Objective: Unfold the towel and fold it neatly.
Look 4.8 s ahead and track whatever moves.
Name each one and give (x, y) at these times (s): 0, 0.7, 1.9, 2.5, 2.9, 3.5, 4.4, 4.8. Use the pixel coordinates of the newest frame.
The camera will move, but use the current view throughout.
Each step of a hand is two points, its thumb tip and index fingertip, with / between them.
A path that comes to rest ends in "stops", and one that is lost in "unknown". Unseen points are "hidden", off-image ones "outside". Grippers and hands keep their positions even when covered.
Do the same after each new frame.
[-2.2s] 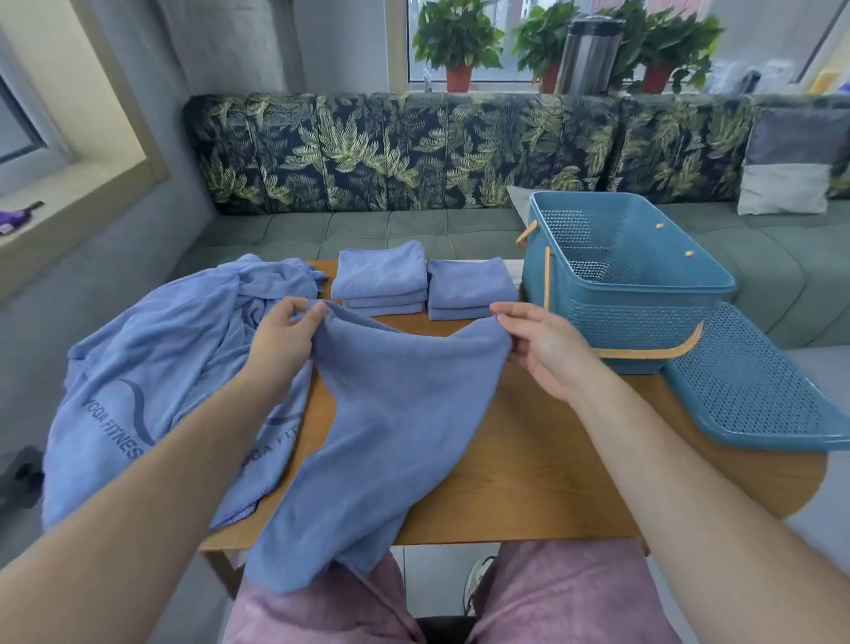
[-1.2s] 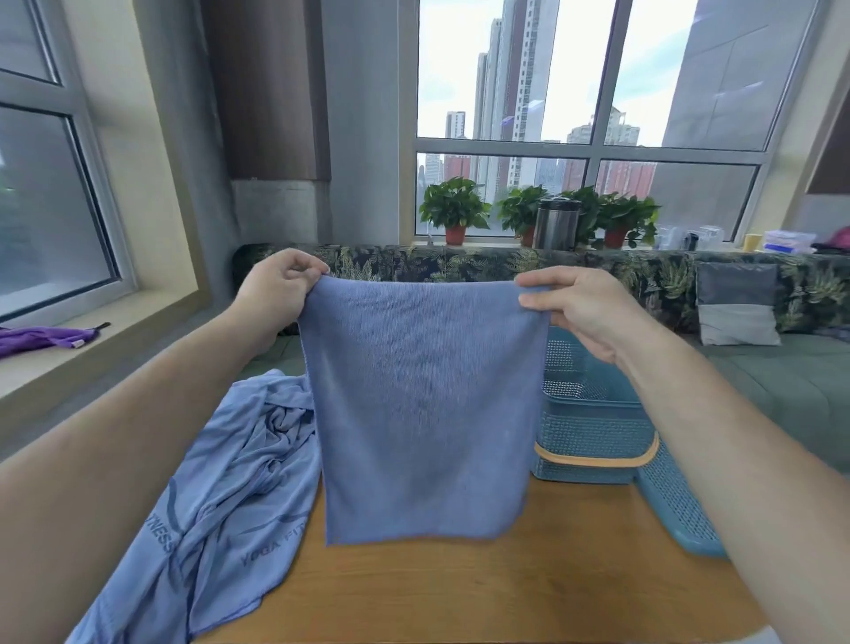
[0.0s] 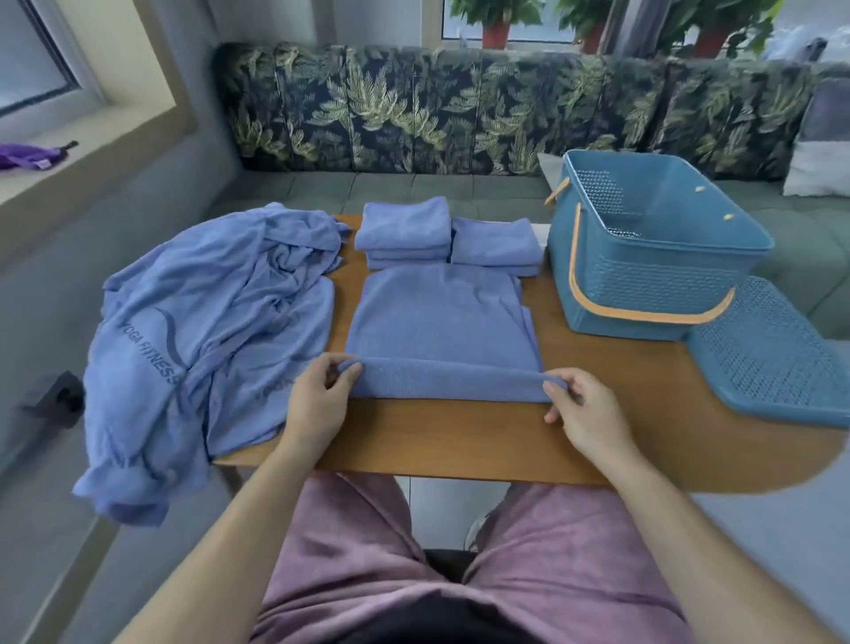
blue towel: (442, 335) (447, 341) (441, 385) (440, 413) (440, 409) stops
left hand: (358, 369)/(359, 369) (353, 372)/(345, 398) (443, 354)/(436, 323) (416, 294)/(411, 293) (421, 288)/(412, 286) (396, 304)/(389, 303) (376, 303)/(376, 298) (374, 301)/(369, 302)
right hand: (548, 387)/(542, 386) (554, 395)/(547, 404) (456, 352)/(466, 322) (463, 306)/(455, 300) (463, 308)/(460, 301) (472, 309)/(481, 303) (509, 308)/(512, 302) (516, 309)/(515, 308)

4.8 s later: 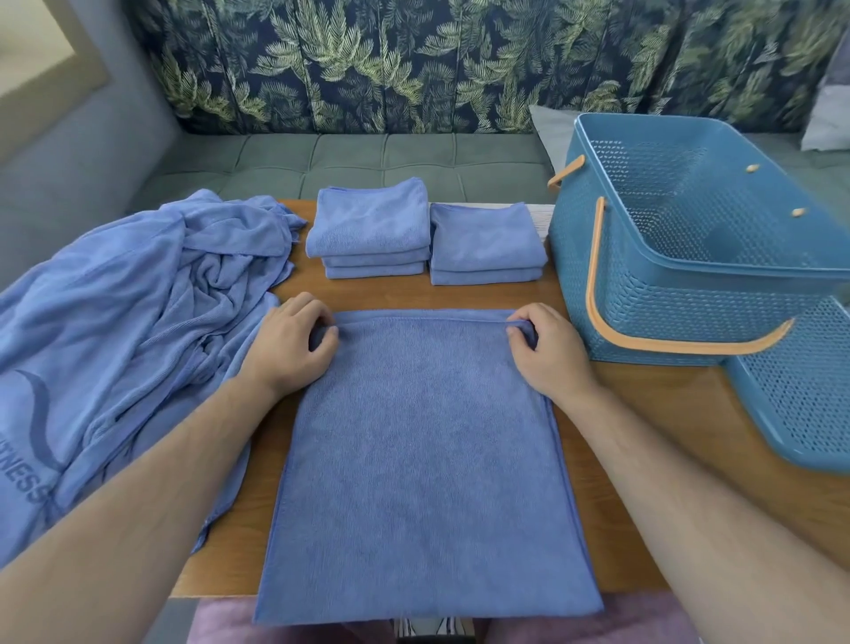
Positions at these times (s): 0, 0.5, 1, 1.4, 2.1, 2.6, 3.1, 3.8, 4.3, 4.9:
blue towel: (425, 462) (425, 458) (424, 456) (423, 457) (416, 453) (424, 446) (395, 435) (421, 282) (416, 446) (409, 387)
left hand: (334, 330)/(328, 331) (331, 325)/(327, 319) (319, 325)/(326, 319) (321, 318)/(328, 310) (308, 311)/(305, 320) (216, 253)/(212, 256) (47, 105)/(55, 121) (170, 226)/(186, 228) (262, 394)/(270, 401) (305, 331)/(307, 334)
right hand: (515, 330)/(514, 330) (517, 325)/(520, 327) (515, 324)/(520, 325) (515, 323)/(517, 315) (514, 318)/(515, 319) (613, 277)/(621, 263) (753, 183)/(767, 175) (623, 282)/(626, 277) (562, 411)/(559, 411) (513, 336)/(509, 338)

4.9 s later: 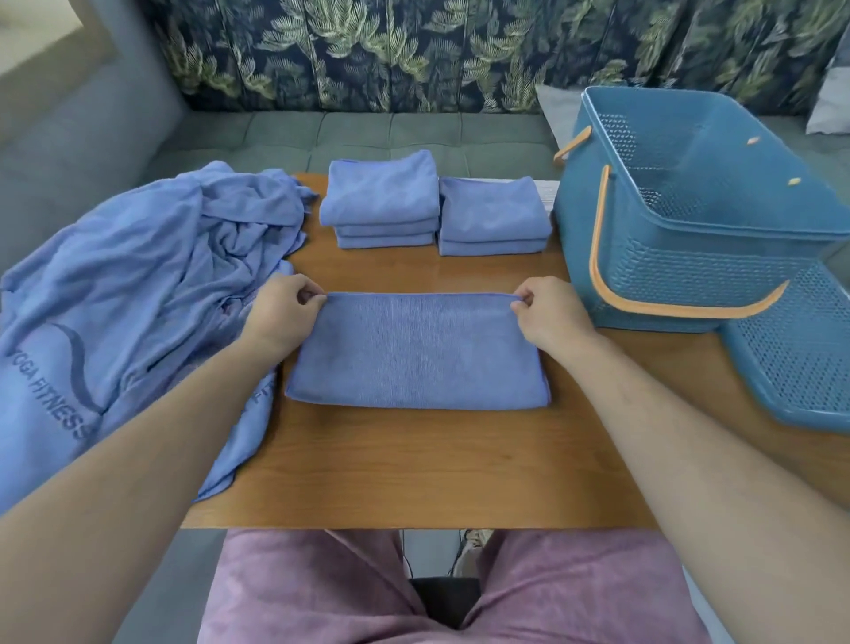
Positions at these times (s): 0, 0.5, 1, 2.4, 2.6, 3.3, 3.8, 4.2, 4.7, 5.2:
blue towel: (418, 351) (418, 348) (419, 349) (445, 383) (446, 380) (436, 386) (436, 376) (436, 378) (452, 336) (494, 181)
left hand: (320, 295)/(320, 299) (401, 325)/(405, 296) (382, 322)/(395, 293) (374, 487)/(383, 459) (380, 464)/(378, 451) (370, 317)/(353, 357) (432, 359)/(432, 341) (411, 380)/(387, 337) (413, 333)/(416, 290) (453, 183)/(469, 147)
right hand: (518, 303)/(514, 306) (428, 334)/(437, 300) (415, 348)/(423, 311) (513, 481)/(500, 465) (517, 464)/(506, 451) (494, 326)/(494, 339) (459, 348)/(449, 317) (474, 370)/(487, 329) (513, 333)/(502, 279) (539, 188)/(541, 161)

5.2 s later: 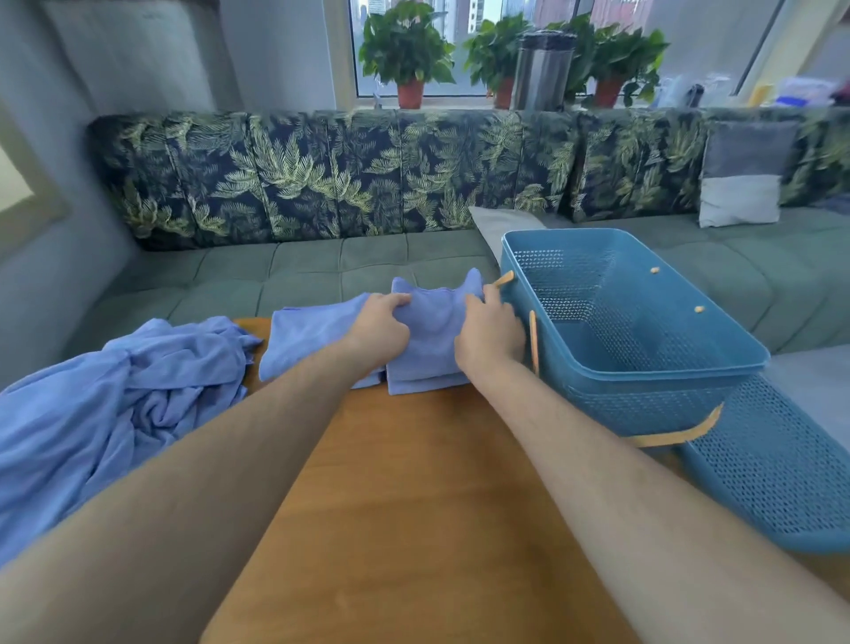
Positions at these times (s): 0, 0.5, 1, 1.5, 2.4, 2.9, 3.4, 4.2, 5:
blue towel with printed logo: (60, 425) (60, 425) (60, 425) (60, 425) (33, 506) (87, 447) (351, 521) (393, 510) (364, 418)
left hand: (393, 330)/(406, 293) (431, 349)/(427, 338) (424, 358)/(422, 332) (336, 378)/(338, 378) outside/(6, 464) (167, 484)/(164, 504) (337, 494)/(345, 454) (354, 490)/(345, 500) (90, 307)/(104, 281)
right hand: (477, 326)/(475, 299) (443, 339)/(445, 330) (446, 342)/(453, 325) (359, 383)/(353, 369) (115, 464)/(127, 457) (162, 465)/(179, 456) (380, 484)/(388, 483) (487, 462)/(492, 476) (554, 333)/(503, 274)

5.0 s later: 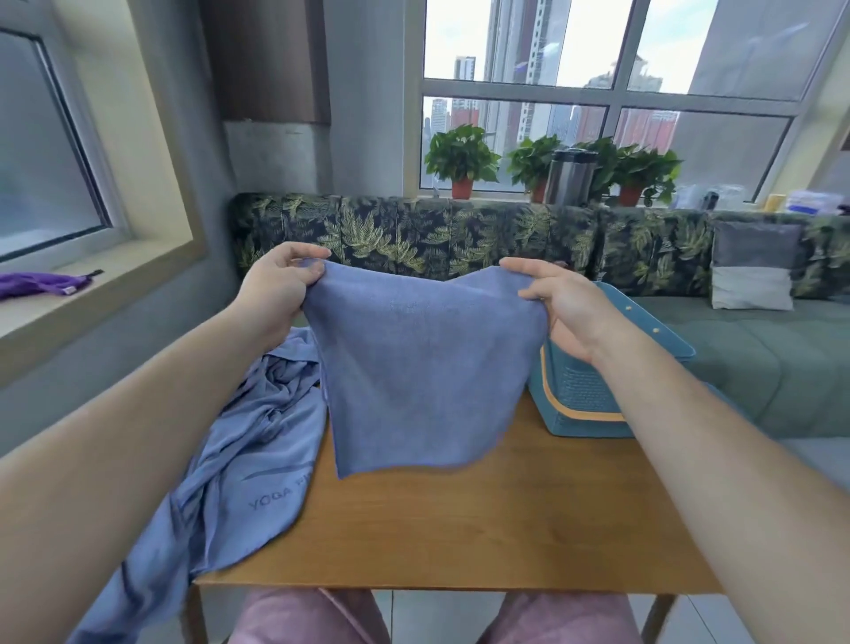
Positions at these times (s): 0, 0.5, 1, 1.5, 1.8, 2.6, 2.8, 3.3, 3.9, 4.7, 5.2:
blue towel with printed logo: (418, 365) (428, 353) (427, 377) (433, 393) (432, 436) (428, 487) (426, 498) (428, 519) (429, 518) (427, 521) (419, 481)
left hand: (321, 266)/(329, 256) (315, 247)/(318, 232) (351, 276)/(345, 275) (357, 416)/(355, 412) (354, 487)/(352, 482) (414, 502)/(404, 463) (416, 475)/(406, 442) (377, 433)/(373, 429) (355, 432)/(355, 430) (355, 430)/(354, 430) (346, 386)/(344, 386)
right hand: (524, 298)/(500, 268) (551, 280)/(544, 249) (524, 284)/(514, 287) (530, 424)/(519, 418) (527, 493)/(519, 485) (451, 511)/(465, 467) (448, 479)/(459, 444) (481, 438)/(475, 424) (495, 432)/(492, 426) (491, 428)/(493, 428) (500, 399)/(502, 399)

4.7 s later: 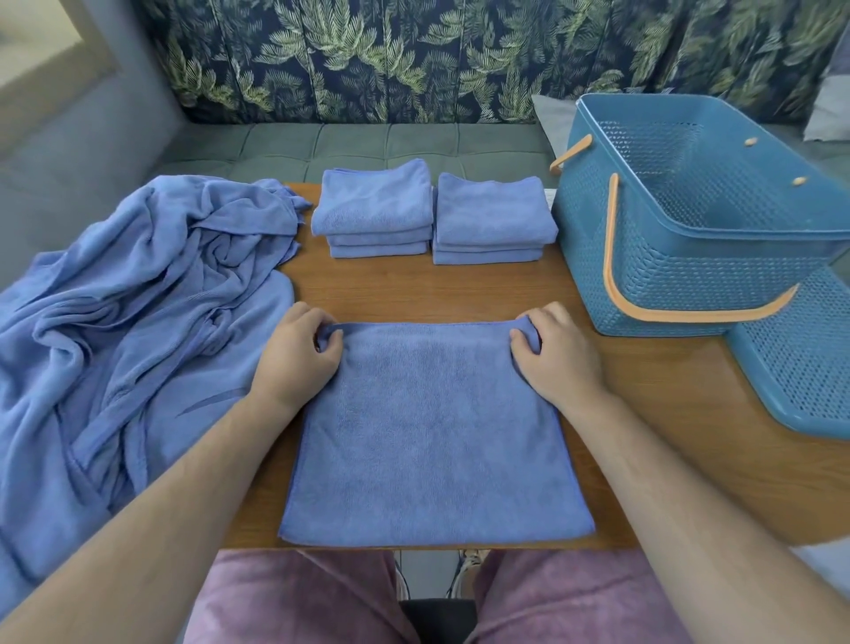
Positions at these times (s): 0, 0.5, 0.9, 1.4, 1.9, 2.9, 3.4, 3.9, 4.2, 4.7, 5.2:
blue towel with printed logo: (433, 432) (423, 403) (429, 326) (452, 348) (433, 223) (430, 380) (429, 377) (421, 365) (431, 368) (422, 405) (420, 398)
left hand: (334, 333)/(333, 334) (309, 282)/(306, 283) (228, 173)/(209, 166) (196, 101)/(173, 94) (236, 163)/(225, 160) (327, 318)/(324, 320) (428, 369)/(441, 340) (376, 346)/(376, 317) (349, 384)/(343, 377) (383, 512)/(384, 480) (357, 494)/(359, 484)
right hand: (518, 329)/(520, 327) (540, 297)/(543, 298) (650, 183)/(649, 183) (730, 138)/(744, 121) (627, 183)/(620, 179) (540, 333)/(539, 337) (432, 370)/(437, 331) (444, 362)/(442, 330) (403, 425)/(388, 399) (505, 496)/(480, 482) (491, 475)/(486, 469)

